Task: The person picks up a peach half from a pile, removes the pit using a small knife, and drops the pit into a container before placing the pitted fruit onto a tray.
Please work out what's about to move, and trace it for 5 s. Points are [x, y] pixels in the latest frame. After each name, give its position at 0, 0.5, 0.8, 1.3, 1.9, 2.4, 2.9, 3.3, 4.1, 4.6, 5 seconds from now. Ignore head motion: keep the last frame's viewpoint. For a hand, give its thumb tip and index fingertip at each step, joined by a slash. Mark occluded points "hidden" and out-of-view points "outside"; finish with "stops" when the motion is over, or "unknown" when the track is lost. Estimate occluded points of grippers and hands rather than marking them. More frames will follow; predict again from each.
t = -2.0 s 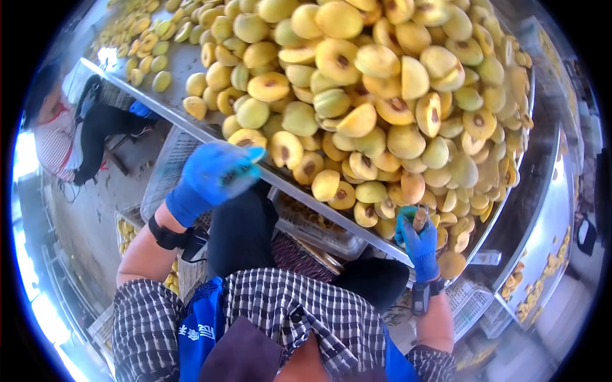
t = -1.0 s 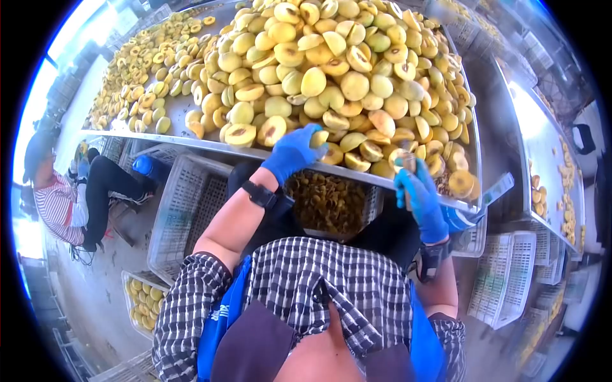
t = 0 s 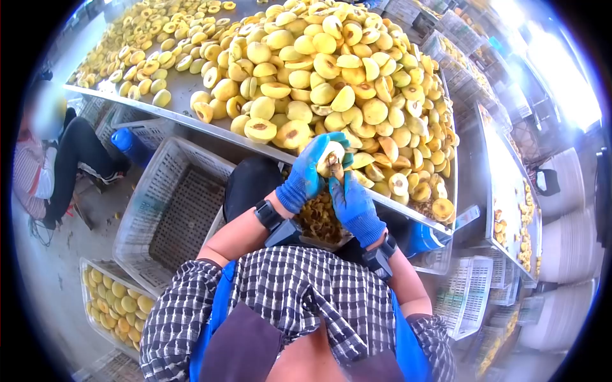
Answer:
small pitting knife with wooden handle: [337, 171] [340, 178] [345, 197] [342, 192] [339, 196] [350, 195] [348, 229] [348, 217] [360, 179] [357, 190] [353, 196]
yellow peach half: [331, 158] [340, 163] [350, 181] [353, 178] [347, 180] [352, 174] [298, 206] [231, 246] stops
yellow peach half: [260, 129] [260, 129] [260, 129] [260, 129] [260, 129] [260, 129] [260, 129] [269, 127] [353, 172] [366, 184] [364, 188]
left hand: [325, 140]/[342, 137] [330, 148]/[338, 144] [348, 157]/[351, 165] [341, 150]/[351, 158] [330, 148]/[347, 163] [324, 145]/[344, 152] [215, 142]/[203, 134] [276, 132]/[263, 121] [341, 150]/[356, 144] [361, 162]/[370, 161] [364, 168]/[370, 169]
right hand: [333, 186]/[344, 176] [342, 186]/[341, 179] [347, 199]/[340, 211] [344, 198]/[333, 202] [343, 198]/[334, 202] [357, 201]/[340, 210] [350, 238]/[346, 222] [352, 229]/[352, 210] [355, 195]/[367, 181] [353, 206]/[361, 189] [352, 206]/[349, 195]

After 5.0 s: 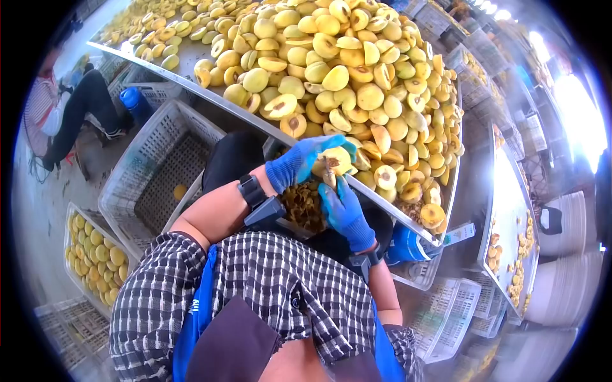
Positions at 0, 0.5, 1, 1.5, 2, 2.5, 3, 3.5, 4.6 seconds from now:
small pitting knife with wooden handle: [329, 177] [334, 183] [314, 203] [322, 182] [324, 152] [317, 171] [323, 182] [336, 186] [342, 171]
yellow peach half: [333, 160] [319, 151] [163, 140] [176, 164] stops
yellow peach half: [280, 106] [280, 106] [280, 106] [304, 121] [319, 134] [322, 157] [329, 164] [316, 160] [161, 169]
yellow peach half: hidden hidden hidden hidden [272, 109] [272, 109] [272, 109] [272, 109] [315, 121]
left hand: [342, 145]/[352, 150] [317, 130]/[336, 137] [241, 107]/[237, 94] [308, 130]/[299, 114] [313, 116]/[330, 117] [330, 146]/[339, 145] [327, 137]/[342, 146] [308, 132]/[326, 138] [320, 124]/[319, 110]
right hand: [326, 186]/[325, 175] [343, 191]/[324, 198] [313, 217]/[313, 200] [322, 195]/[319, 184] [320, 167]/[334, 156] [315, 186]/[327, 171] [335, 184]/[317, 194] [348, 189]/[331, 200] [337, 179]/[327, 181]

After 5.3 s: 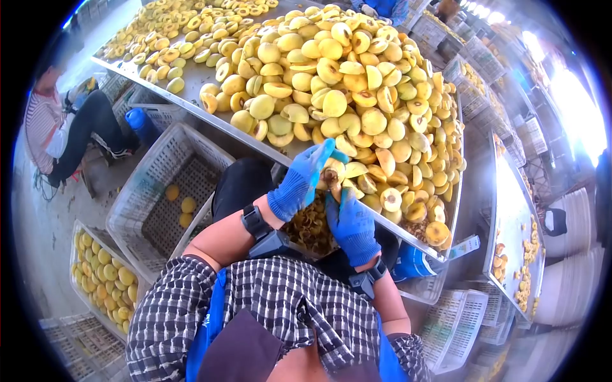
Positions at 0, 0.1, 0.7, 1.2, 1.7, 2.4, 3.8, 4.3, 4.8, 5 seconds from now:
small pitting knife with wooden handle: [335, 188] [333, 190] [331, 204] [326, 240] [336, 228] [343, 222] [343, 193] [339, 199] [333, 208] [328, 212]
yellow peach half: [332, 173] [332, 174] [337, 183] [181, 174] hidden hidden [212, 176] stops
yellow peach half: hidden hidden hidden hidden [266, 113] [277, 122] [336, 178] [340, 183] [339, 193] [326, 184]
left hand: [332, 148]/[342, 154] [334, 145]/[344, 159] [344, 156]/[352, 167] [239, 132]/[233, 105] [257, 100]/[258, 83] [283, 116]/[285, 111] [331, 156]/[344, 156] [349, 177]/[353, 169] [346, 173]/[353, 181] [329, 168]/[334, 167]
right hand: [329, 202]/[343, 191] [324, 206]/[338, 192] [340, 205]/[321, 219] [327, 251]/[329, 228] [334, 240]/[339, 220] [340, 232]/[346, 215] [334, 209]/[347, 195] [334, 215]/[346, 199] [337, 211]/[321, 221] [332, 217]/[319, 221]

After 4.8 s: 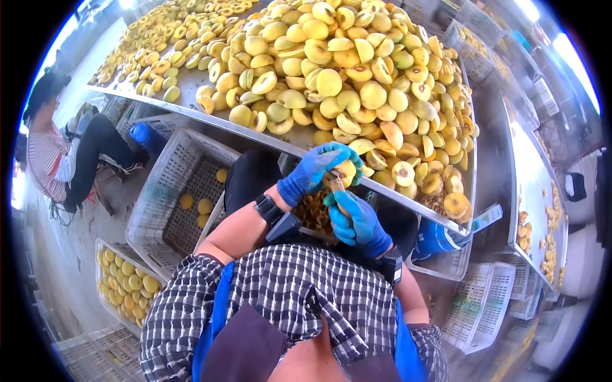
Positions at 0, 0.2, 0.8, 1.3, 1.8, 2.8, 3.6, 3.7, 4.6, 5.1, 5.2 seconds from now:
small pitting knife with wooden handle: [338, 189] [335, 194] [329, 210] [341, 163] [338, 155] [326, 175] [335, 217] [337, 218] [357, 173] [343, 173] [342, 174]
yellow peach half: [342, 173] [332, 166] [267, 177] [222, 185] stops
yellow peach half: hidden hidden [297, 102] [305, 116] [334, 142] [338, 154] [173, 192] [172, 197] [171, 238] stops
yellow peach half: [265, 83] [265, 83] [265, 83] [265, 83] [265, 83] [265, 83] hidden hidden [327, 138] [338, 155] [342, 154]
left hand: [347, 151]/[355, 159] [329, 148]/[335, 146] [297, 118]/[303, 89] [293, 106]/[307, 101] [324, 138]/[333, 124] [327, 134]/[337, 136] [254, 83]/[260, 67] [265, 84]/[275, 64] [307, 117]/[332, 119] [325, 128]/[351, 136] [331, 130]/[353, 135]
right hand: [342, 192]/[328, 204] [338, 198]/[326, 204] [330, 226]/[335, 214] [334, 183]/[344, 167] [328, 179]/[340, 165] [323, 187]/[316, 191] [337, 228]/[338, 211] [340, 231]/[336, 208] [352, 190]/[362, 174] [337, 189]/[351, 171] [336, 187]/[338, 177]

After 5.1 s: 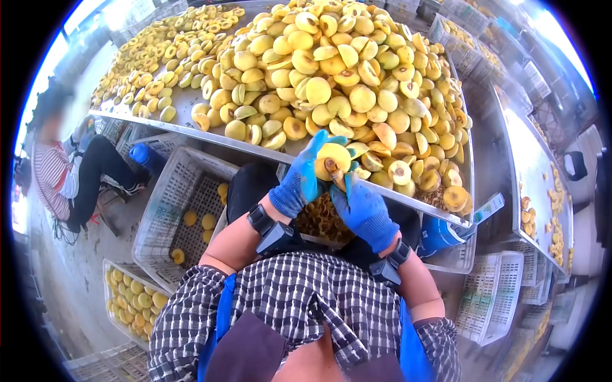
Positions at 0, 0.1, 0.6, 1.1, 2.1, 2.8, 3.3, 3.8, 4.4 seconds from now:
small pitting knife with wooden handle: [338, 177] [338, 178] [346, 190] [352, 210] [331, 165] [335, 178] [336, 184] [343, 210] [340, 216]
yellow peach half: [332, 160] [335, 159] [346, 165] [296, 170] [206, 184] stops
yellow peach half: [295, 128] [295, 128] [295, 128] [295, 128] [311, 144] [327, 164] [333, 162] [299, 166] hidden
left hand: [317, 135]/[343, 140] [322, 136]/[344, 139] [338, 148]/[344, 143] [202, 149]/[183, 136] [294, 130]/[307, 125] [314, 138]/[341, 144] [322, 139]/[339, 142] [294, 145]/[304, 145] [246, 135]/[257, 120]
right hand: [334, 193]/[346, 174] [332, 191]/[334, 181] [353, 195]/[339, 207] [349, 220]/[350, 221] [326, 183]/[335, 174] [336, 194]/[344, 176] [345, 186]/[332, 201] [344, 216]/[343, 215] [341, 229]/[347, 222]

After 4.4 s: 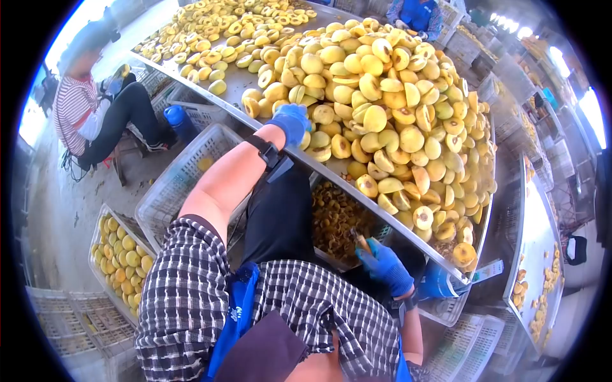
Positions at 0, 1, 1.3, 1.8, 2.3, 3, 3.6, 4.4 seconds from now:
small pitting knife with wooden handle: [361, 242] [369, 199] [369, 204] [362, 211] [358, 244] [394, 199] [387, 204] [369, 210]
yellow peach half: [302, 138] [367, 185] [377, 186] [370, 194] [215, 185] hidden hidden hidden
yellow peach half: hidden [324, 154] [324, 154] [324, 154] [324, 154] [382, 173] [379, 187] [378, 194]
left hand: [295, 137]/[309, 126] [373, 177]/[382, 172] [372, 169]/[386, 172] [365, 176]/[374, 178] [303, 148]/[295, 142] [381, 170]/[387, 158] [364, 166]/[388, 164] [382, 186]/[387, 180]
right hand: [359, 254]/[364, 249] [361, 215]/[378, 200] [370, 212]/[356, 209] [363, 220]/[348, 228] [359, 254]/[362, 237] [381, 209]/[385, 199] [380, 216]/[394, 208] [365, 222]/[370, 210]

